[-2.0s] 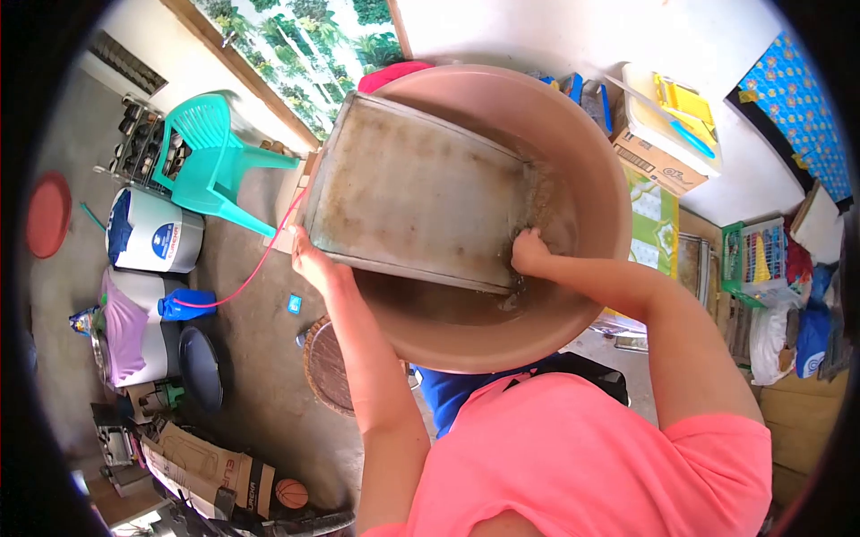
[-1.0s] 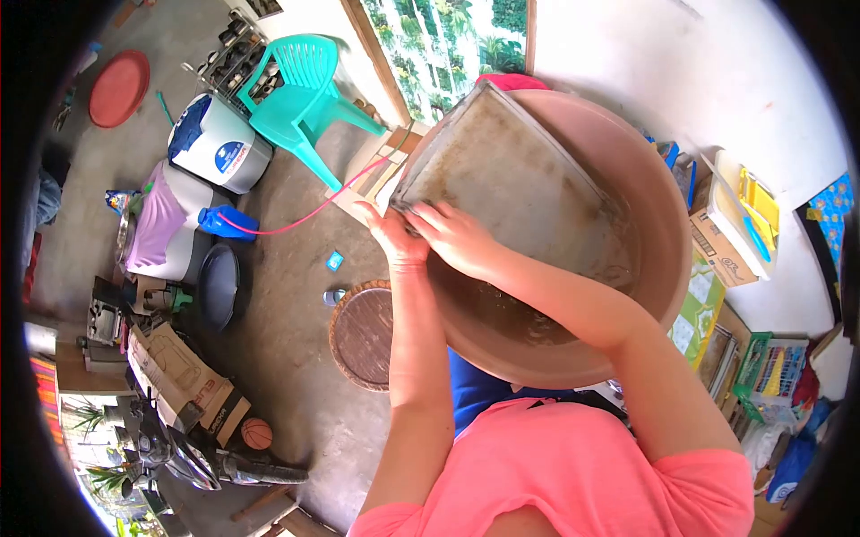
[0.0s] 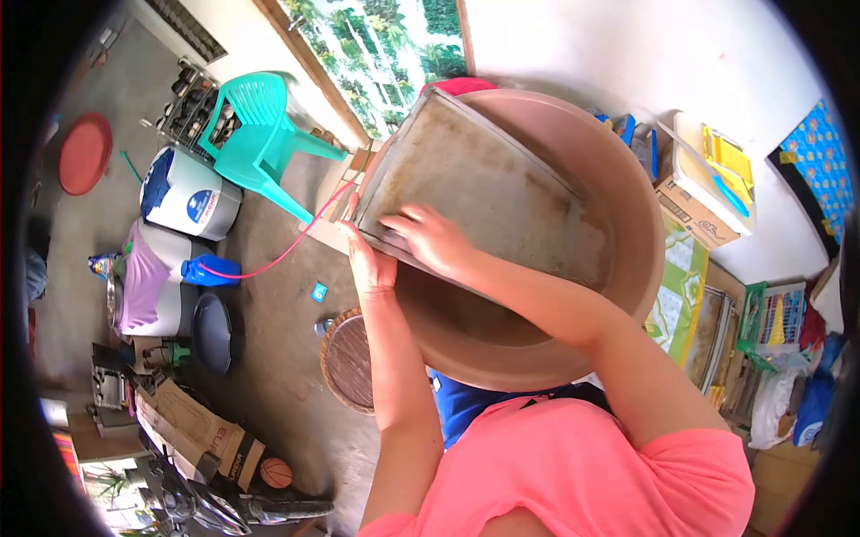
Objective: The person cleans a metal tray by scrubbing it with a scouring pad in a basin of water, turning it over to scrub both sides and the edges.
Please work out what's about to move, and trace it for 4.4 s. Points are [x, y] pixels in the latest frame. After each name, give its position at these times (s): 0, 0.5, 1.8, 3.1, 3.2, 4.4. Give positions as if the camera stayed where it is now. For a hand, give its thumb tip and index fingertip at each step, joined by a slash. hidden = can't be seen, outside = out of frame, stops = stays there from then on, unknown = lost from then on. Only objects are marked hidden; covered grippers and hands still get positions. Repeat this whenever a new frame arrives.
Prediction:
stained rectangular metal tray: [473, 199] [471, 205] [480, 214] [470, 190] [474, 193] [520, 152]
steel wool scouring pad: [394, 231] [458, 119] [510, 296] [602, 206] [614, 200] [630, 53]
left hand: [340, 221]/[359, 194] [394, 225]/[360, 192] [367, 211]/[368, 205] [294, 235]/[305, 212] [315, 252]/[318, 232] [448, 274]/[434, 275]
right hand: [413, 236]/[391, 224] [465, 124]/[458, 110] [518, 298]/[516, 285] [597, 200]/[596, 195] [604, 191]/[609, 188] [607, 50]/[607, 33]

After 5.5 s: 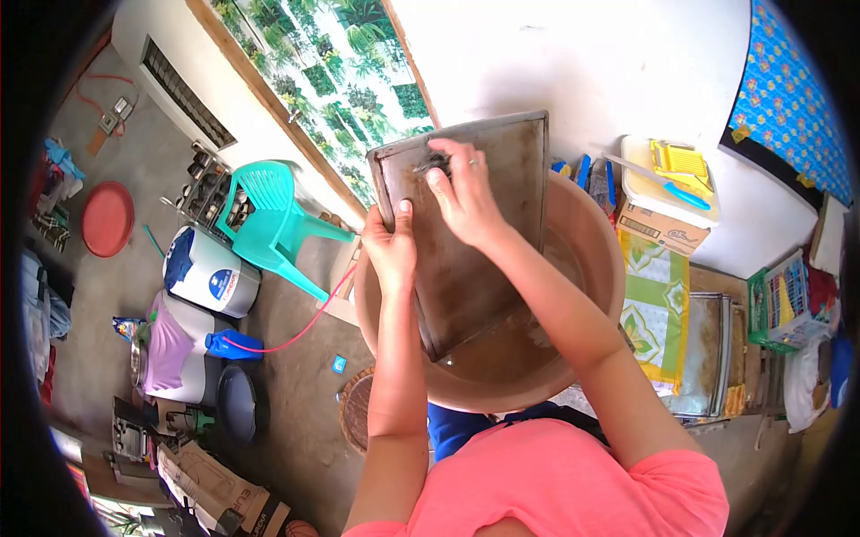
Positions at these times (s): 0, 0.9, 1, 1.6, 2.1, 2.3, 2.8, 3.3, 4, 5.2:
stained rectangular metal tray: [477, 248] [490, 214] [491, 212] [494, 219] [492, 223] [489, 227] [479, 236] [475, 241] stops
steel wool scouring pad: [437, 164] [411, 189] [409, 191] [407, 204] [397, 216] [390, 208] [421, 250] [404, 259] [403, 276] [388, 262]
left hand: [404, 202]/[403, 201] [396, 213]/[394, 197] [396, 217]/[393, 199] [402, 228]/[393, 211] [411, 241]/[394, 224] [406, 247]/[399, 232] [359, 237]/[378, 218] [360, 245]/[376, 221] [362, 254]/[375, 228] [394, 281]/[386, 235]
right hand: [427, 173]/[437, 146] [406, 177]/[408, 173] [407, 186]/[409, 183] [403, 201]/[408, 198] [398, 216]/[403, 213] [394, 213]/[399, 209] [423, 242]/[417, 230] [403, 260]/[398, 245] [405, 275]/[406, 271] [386, 260]/[387, 253]

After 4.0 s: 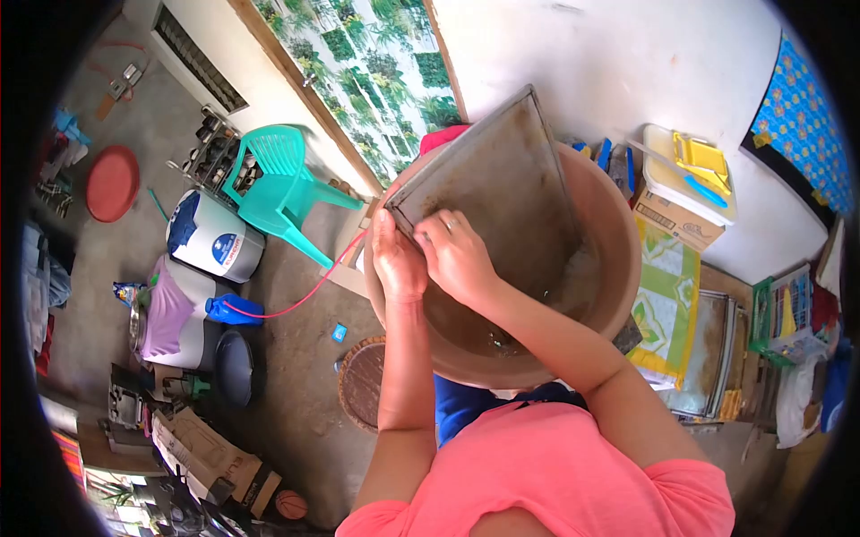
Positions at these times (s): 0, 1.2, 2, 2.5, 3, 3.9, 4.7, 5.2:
stained rectangular metal tray: [497, 208] [499, 212] [507, 216] [511, 217] [505, 226] [502, 213] [521, 213] [505, 220]
steel wool scouring pad: [422, 238] [410, 220] [403, 220] [413, 223] [521, 137] [540, 164] [520, 104] [511, 152]
left hand: [381, 211]/[396, 186] [413, 242]/[407, 194] [428, 241]/[415, 193] [435, 249]/[416, 194] [438, 266]/[423, 202] [424, 186]/[410, 153] [444, 171]/[429, 169] [412, 187]/[393, 190]
right hand: [424, 236]/[426, 232] [407, 218]/[410, 211] [415, 217]/[415, 214] [421, 219]/[423, 215] [516, 127]/[518, 126] [539, 152]/[546, 145] [519, 116]/[527, 107] [513, 165]/[521, 154]

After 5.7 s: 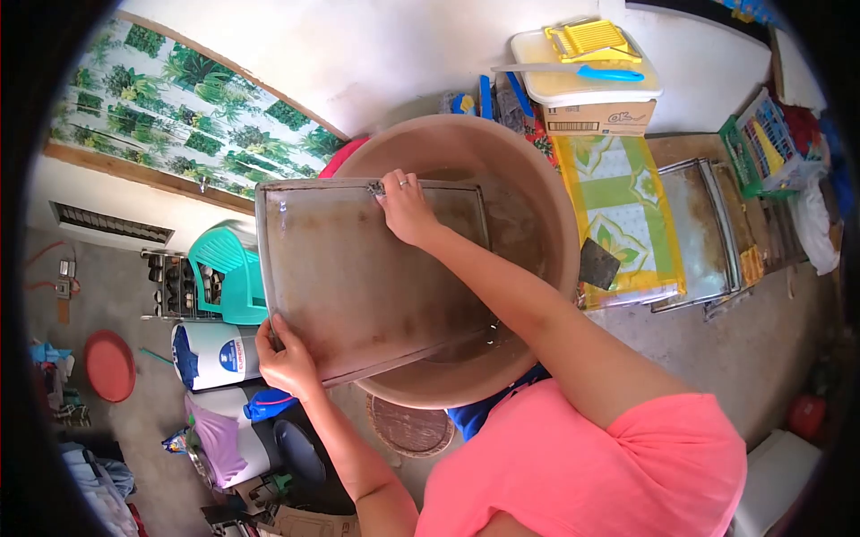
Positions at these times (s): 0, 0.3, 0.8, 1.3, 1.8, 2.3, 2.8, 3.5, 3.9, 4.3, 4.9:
stained rectangular metal tray: [374, 278] [369, 283] [368, 291] [365, 289] [358, 291] [358, 298] [356, 296] [358, 289] [362, 291] [365, 291] [350, 287]
steel wool scouring pad: [378, 189] [439, 192] [401, 201] [453, 171] [439, 167] [419, 181] [396, 195] [402, 178] [421, 167] [442, 190] [455, 214]
left hand: [277, 316]/[269, 323] [276, 328]/[269, 336] [279, 344]/[272, 351] [288, 368]/[290, 370] [262, 340]/[258, 345] [269, 338]/[262, 346] [274, 340]/[267, 347] [277, 338]/[271, 343] [278, 340]/[271, 346] stops
right hand: [386, 202]/[392, 186] [434, 200]/[442, 187] [398, 211]/[405, 194] [448, 171]/[452, 165] [439, 168]/[443, 157] [414, 183]/[418, 177] [395, 195]/[400, 191] [400, 184]/[407, 178] [413, 169]/[419, 165] [440, 192]/[446, 185] [457, 225]/[458, 212]

